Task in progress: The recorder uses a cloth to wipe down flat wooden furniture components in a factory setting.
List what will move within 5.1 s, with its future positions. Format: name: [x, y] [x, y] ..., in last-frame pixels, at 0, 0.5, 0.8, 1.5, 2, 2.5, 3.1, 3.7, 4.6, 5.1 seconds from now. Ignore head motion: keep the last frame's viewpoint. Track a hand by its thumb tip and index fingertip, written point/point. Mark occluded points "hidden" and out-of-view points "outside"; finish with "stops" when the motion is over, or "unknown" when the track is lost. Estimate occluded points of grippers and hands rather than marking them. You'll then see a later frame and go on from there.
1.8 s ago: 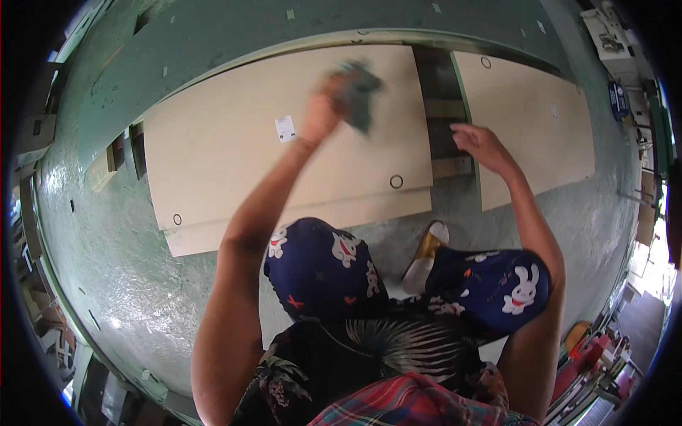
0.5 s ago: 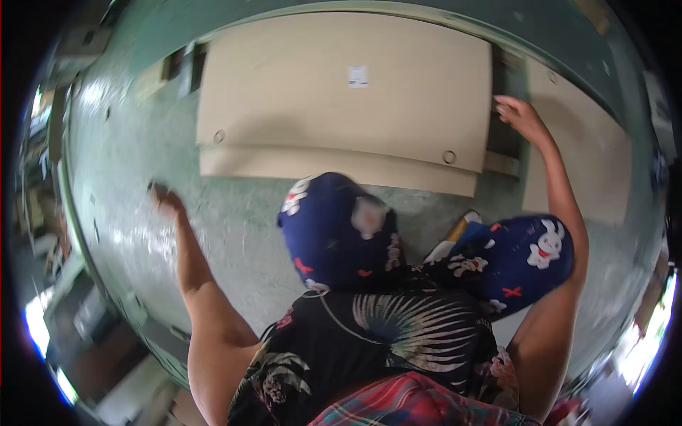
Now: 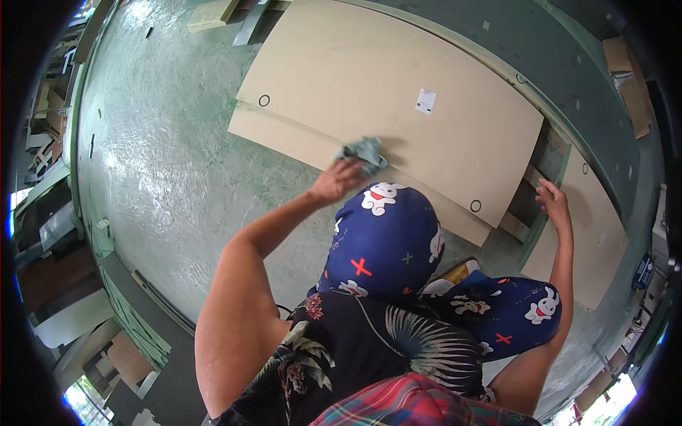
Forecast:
grey-green wiping cloth: [364, 154] [260, 107] [204, 90] [222, 72] [467, 80] [584, 145] [589, 211] [582, 285] [580, 286] [572, 201]
left hand: [352, 181]/[364, 174] [254, 133]/[263, 121] [213, 105]/[209, 89] [222, 82]/[213, 69] [467, 54]/[473, 32] [575, 123]/[593, 111] [544, 194]/[561, 188] [516, 162]/[524, 155] [491, 162]/[495, 149] [492, 144]/[496, 133]
right hand: [542, 188]/[541, 180] [542, 187]/[542, 180] [545, 192]/[546, 185] [542, 188]/[541, 183] [547, 151]/[551, 136] [611, 158]/[594, 134] [576, 221]/[589, 213] [571, 288]/[581, 283] [574, 286]/[584, 292] [568, 210]/[579, 206]

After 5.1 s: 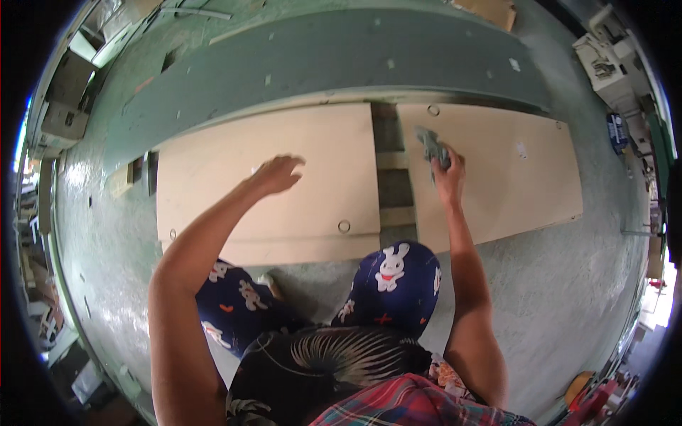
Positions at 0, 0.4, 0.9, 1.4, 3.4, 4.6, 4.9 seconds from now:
grey-green wiping cloth: [433, 148] [371, 128] [349, 121] [399, 56] [178, 130] [356, 43] [207, 99]
left hand: [297, 175]/[301, 162] [331, 152]/[335, 119] [339, 127]/[342, 102] [388, 66]/[405, 56] [187, 138]/[187, 133] [357, 56]/[369, 50] [201, 101]/[200, 98]
right hand: [435, 160]/[445, 146] [376, 127]/[374, 126] [368, 125]/[377, 112] [412, 150]/[437, 129] [426, 151]/[443, 132] [416, 149]/[436, 131] [420, 150]/[439, 131]

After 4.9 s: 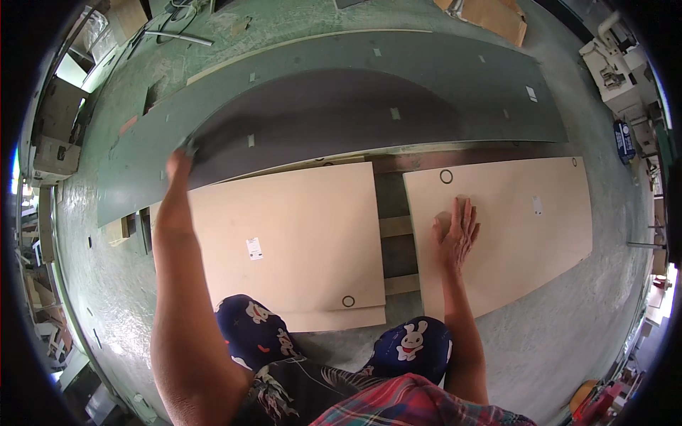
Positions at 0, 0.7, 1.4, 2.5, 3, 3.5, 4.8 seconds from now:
grey-green wiping cloth: [188, 147] [280, 110] [129, 228] [250, 83] [215, 95] [121, 166] [170, 174]
left hand: [181, 151]/[180, 146] [286, 129]/[299, 117] [136, 233]/[132, 225] [252, 101]/[258, 85] [221, 105]/[228, 92] [131, 177]/[128, 166] [178, 186]/[181, 177]
right hand: [434, 220]/[456, 199] [443, 218]/[461, 197] [433, 212]/[450, 192] [299, 142]/[320, 111] [314, 140]/[335, 110] unknown

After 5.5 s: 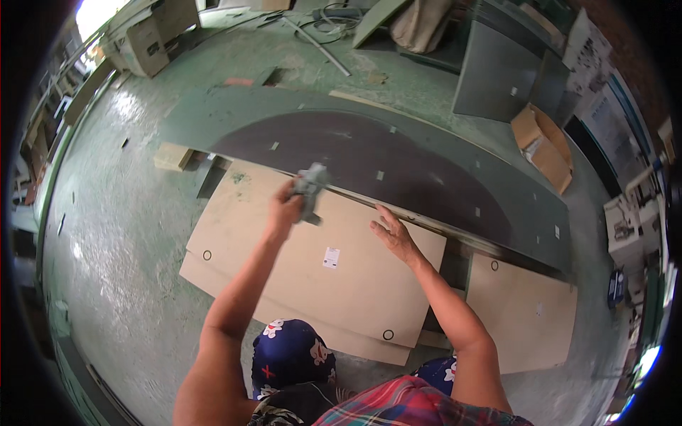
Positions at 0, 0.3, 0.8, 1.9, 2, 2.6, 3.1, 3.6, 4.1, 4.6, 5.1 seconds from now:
grey-green wiping cloth: [309, 191] [410, 208] [440, 243] [422, 318] [419, 319] [510, 401] hidden hidden hidden hidden hidden
left hand: [301, 198]/[304, 178] [401, 213]/[403, 192] [417, 292]/[432, 258] [356, 379]/[361, 373] [354, 381]/[355, 377] [288, 379]/[292, 361] [320, 331]/[321, 326] [416, 349]/[414, 336] [536, 395]/[530, 386] [594, 385]/[589, 374] [599, 345]/[596, 347]
right hand: [372, 224]/[377, 206] [415, 211]/[403, 207] [439, 242]/[434, 238] [428, 320]/[424, 313] [425, 320]/[419, 315] [511, 401]/[510, 401] unknown

